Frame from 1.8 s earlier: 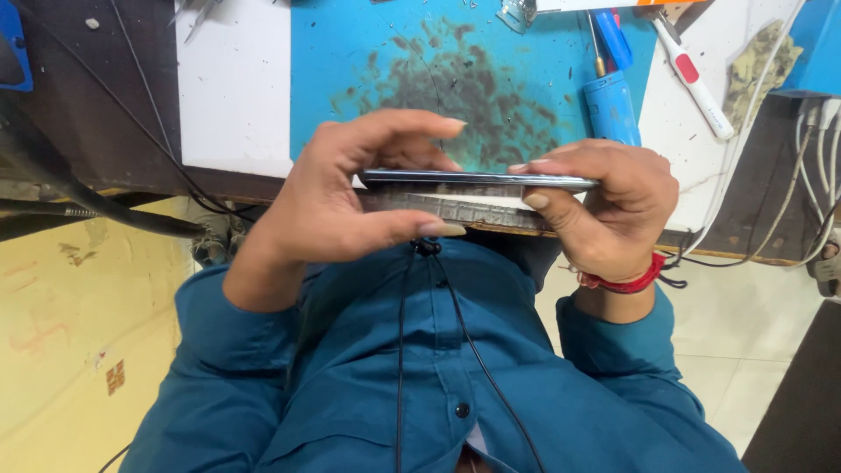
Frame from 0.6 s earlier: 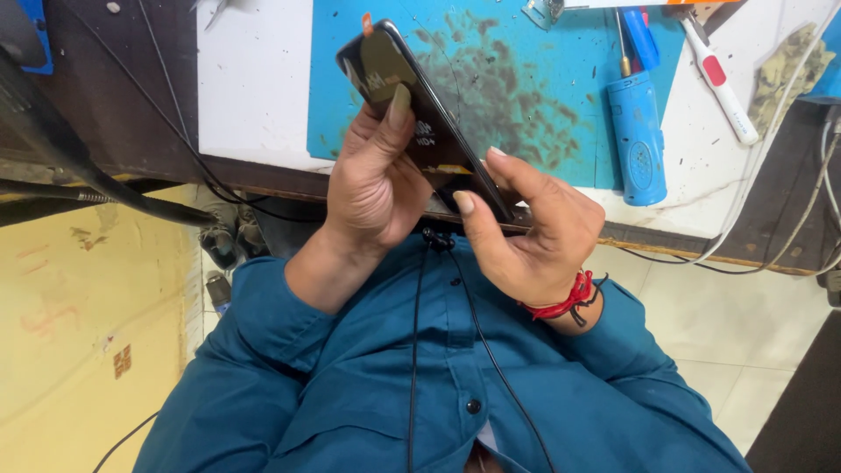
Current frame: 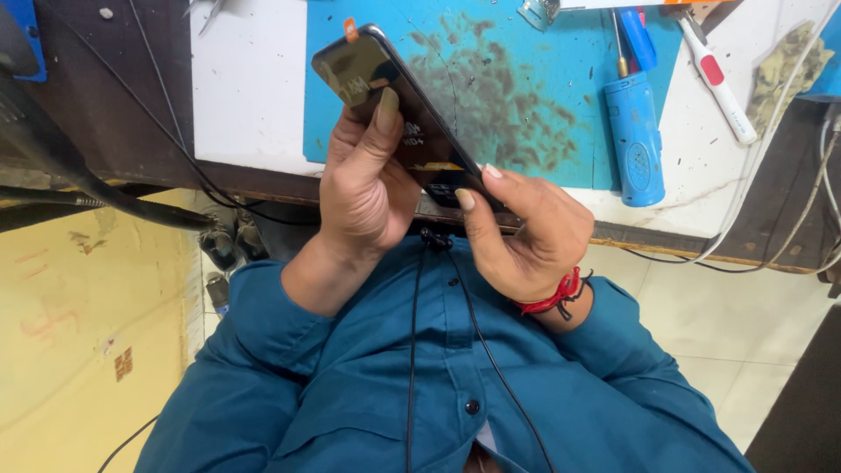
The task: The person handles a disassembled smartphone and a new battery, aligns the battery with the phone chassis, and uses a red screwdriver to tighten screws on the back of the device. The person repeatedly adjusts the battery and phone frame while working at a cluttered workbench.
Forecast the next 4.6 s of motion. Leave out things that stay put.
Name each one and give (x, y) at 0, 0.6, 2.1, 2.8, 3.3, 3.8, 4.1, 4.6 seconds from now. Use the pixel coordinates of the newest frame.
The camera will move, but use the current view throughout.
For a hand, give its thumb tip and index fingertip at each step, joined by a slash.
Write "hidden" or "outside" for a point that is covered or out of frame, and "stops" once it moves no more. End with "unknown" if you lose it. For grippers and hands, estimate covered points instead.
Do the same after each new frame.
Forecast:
black smartphone with open back: (407, 125) (421, 104) (428, 86) (434, 82) (436, 64) (491, 116) (504, 111) (490, 136)
left hand: (386, 109)/(398, 95) (412, 88)/(429, 73) (338, 17)/(475, 69) (365, 38)/(479, 50) (369, 58)/(471, 40) (525, 174)/(485, 58) (461, 148)/(468, 42) (479, 138)/(477, 113)
right hand: (467, 191)/(491, 169) (473, 164)/(471, 132) (523, 145)/(527, 118) (436, 193)/(504, 101) (462, 222)/(528, 110) (560, 191)/(532, 131) (569, 133)/(542, 101) (573, 128)/(538, 110)

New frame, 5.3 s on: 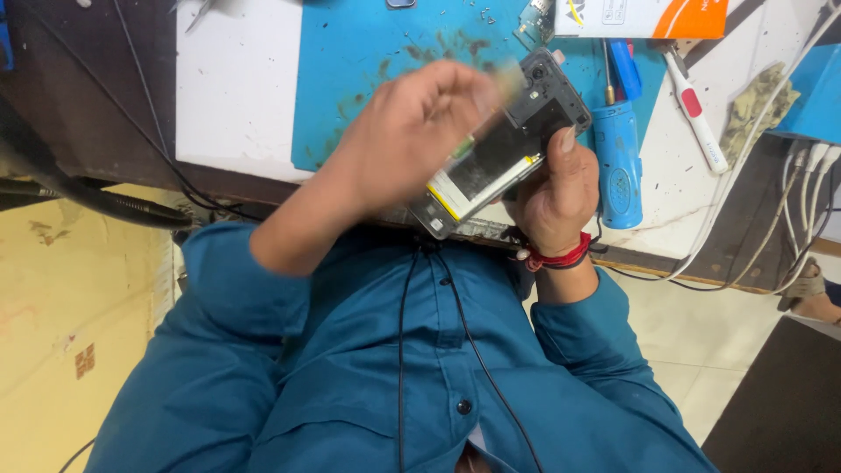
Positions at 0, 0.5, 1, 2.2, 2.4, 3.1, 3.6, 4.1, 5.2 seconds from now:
black smartphone with open back: (497, 145) (475, 112) (443, 88) (410, 92) (415, 91) (458, 116) (450, 119) (401, 129) (240, 49)
left hand: (500, 99)/(496, 96) (450, 143)/(510, 89) (389, 45)/(501, 54) (423, 88)/(458, 65) (434, 92)/(463, 59) (432, 113)/(431, 64) (417, 122)/(422, 73) (303, 103)/(352, 108) (176, 68)/(207, 61)
right hand: (572, 133)/(525, 96) (655, 196)/(544, 125) (549, 168)/(545, 123) (490, 160)/(477, 164) (478, 168)/(470, 150) (503, 159)/(483, 143) (492, 159)/(473, 143) (466, 163)/(454, 154) (613, 63)/(612, 15)

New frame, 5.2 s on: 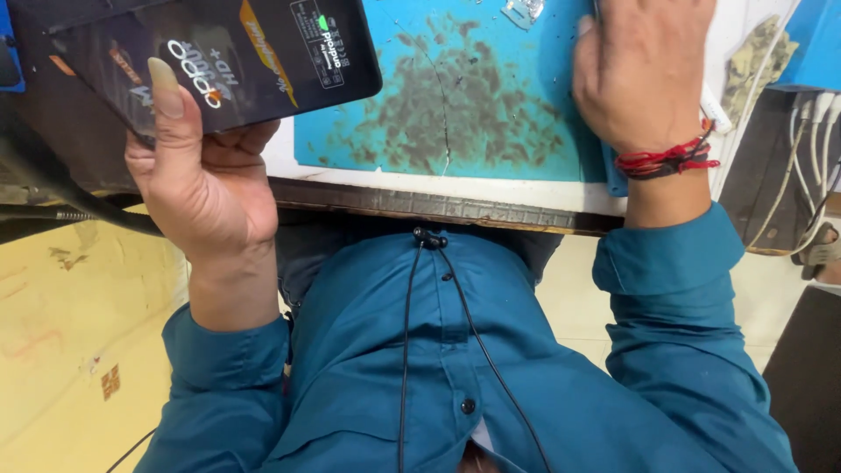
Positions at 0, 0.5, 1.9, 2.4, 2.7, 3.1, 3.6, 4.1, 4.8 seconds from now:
black smartphone with open back: (217, 63) (148, 56) (444, 120) (447, 116) (450, 119) (453, 122) (442, 120) stops
white and orange box: hidden (435, 123) (427, 73) stops
red screwdriver: hidden hidden hidden hidden hidden (627, 106) (598, 125) (567, 143) (517, 144)
left hand: (156, 89)/(185, 78) (85, 128)/(103, 88) (407, 152)/(366, 72) (348, 116)/(339, 76) (354, 118)/(351, 78) (372, 127)/(371, 93) (487, 179)/(479, 140) (480, 169)/(474, 157) (463, 159)/(447, 128)
right hand: (605, 33)/outside (404, 220)/(393, 172) (528, 148)/(528, 123) unknown

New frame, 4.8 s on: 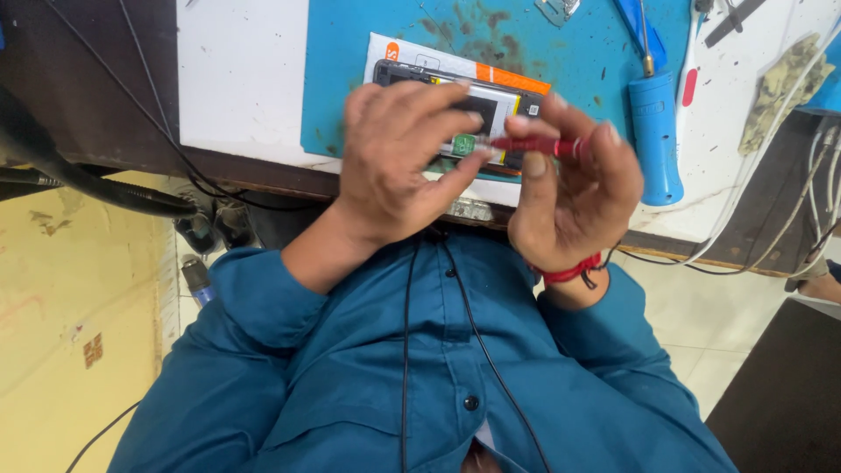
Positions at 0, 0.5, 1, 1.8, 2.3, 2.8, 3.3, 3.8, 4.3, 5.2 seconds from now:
black smartphone with open back: (457, 116) (456, 117) (453, 116) (455, 113) (454, 113) (449, 116) (455, 119) (462, 129) (486, 119) (487, 115)
red screwdriver: (541, 146) (474, 50) (447, 53) hidden hidden hidden (483, 27) (630, 137) (679, 60) (551, 83)
left hand: (479, 155)/(467, 122) (460, 170)/(370, 35) (462, 164)/(374, 27) (457, 161)/(372, 25) (457, 161)/(376, 29) (458, 162)/(384, 31) (461, 159)/(389, 32) (447, 181)/(436, 44) (467, 179)/(457, 64) (466, 111)/(457, 101)
right hand: (539, 157)/(607, 129) (476, 60)/(512, 6) (447, 59)/(453, 18) unknown

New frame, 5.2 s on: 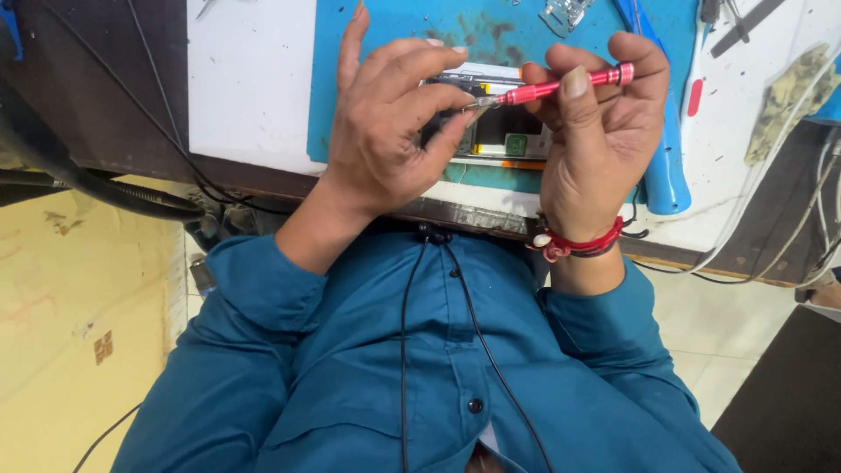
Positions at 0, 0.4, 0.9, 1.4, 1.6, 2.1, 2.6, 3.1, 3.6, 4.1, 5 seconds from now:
red screwdriver: (552, 89) (557, 94) (542, 109) (567, 106) (566, 105) (566, 108) (565, 109) (558, 113) (548, 108) (554, 113) (547, 118)
left hand: (469, 117)/(460, 107) (461, 110)/(468, 100) (462, 110)/(466, 99) (467, 110)/(470, 88) (469, 112)/(472, 90) (471, 115)/(473, 97) (471, 116)/(476, 97) (470, 116)/(473, 96) (466, 117)/(472, 100) stops
right hand: (580, 77)/(615, 44) (579, 89)/(617, 62) (554, 108)/(600, 84) (599, 103)/(652, 73) (594, 104)/(646, 73) (594, 103)/(646, 75) (593, 102)/(643, 77) (579, 115)/(634, 81) (563, 114)/(633, 77) (575, 120)/(637, 89) (557, 129)/(616, 89)

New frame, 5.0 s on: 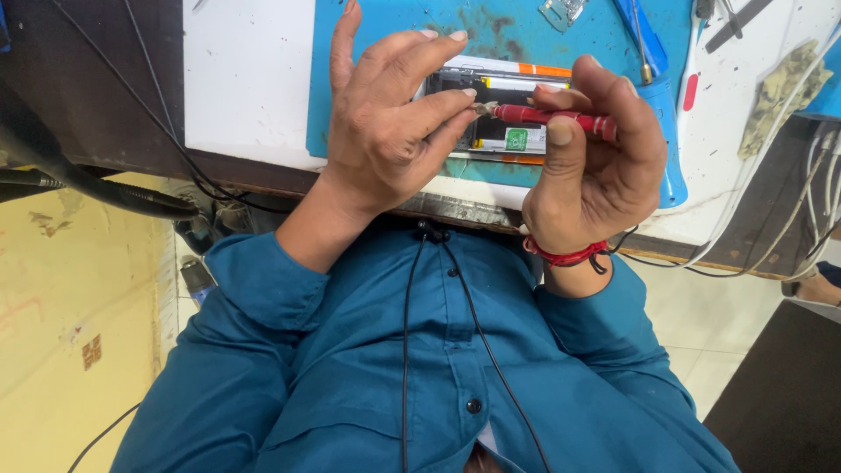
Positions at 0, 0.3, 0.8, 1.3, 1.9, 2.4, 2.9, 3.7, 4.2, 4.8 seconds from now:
red screwdriver: (549, 118) (551, 120) (547, 120) (539, 121) (551, 112) (547, 115) (547, 117) (541, 116) (538, 107) (524, 104)
left hand: (465, 117)/(468, 101) (466, 116)/(465, 104) (464, 117)/(462, 108) (466, 117)/(464, 107) (469, 116)/(463, 103) (467, 118)/(460, 109) (468, 117)/(461, 108) (464, 115)/(460, 109) (492, 163)/(476, 40) (488, 170)/(472, 32)
right hand: (559, 129)/(619, 89) (561, 130)/(621, 90) (556, 130)/(614, 90) (542, 128)/(600, 82) (569, 121)/(625, 84) (565, 124)/(622, 88) (566, 124)/(621, 89) (552, 122)/(609, 87) (553, 122)/(603, 72) (531, 105)/(555, 55)

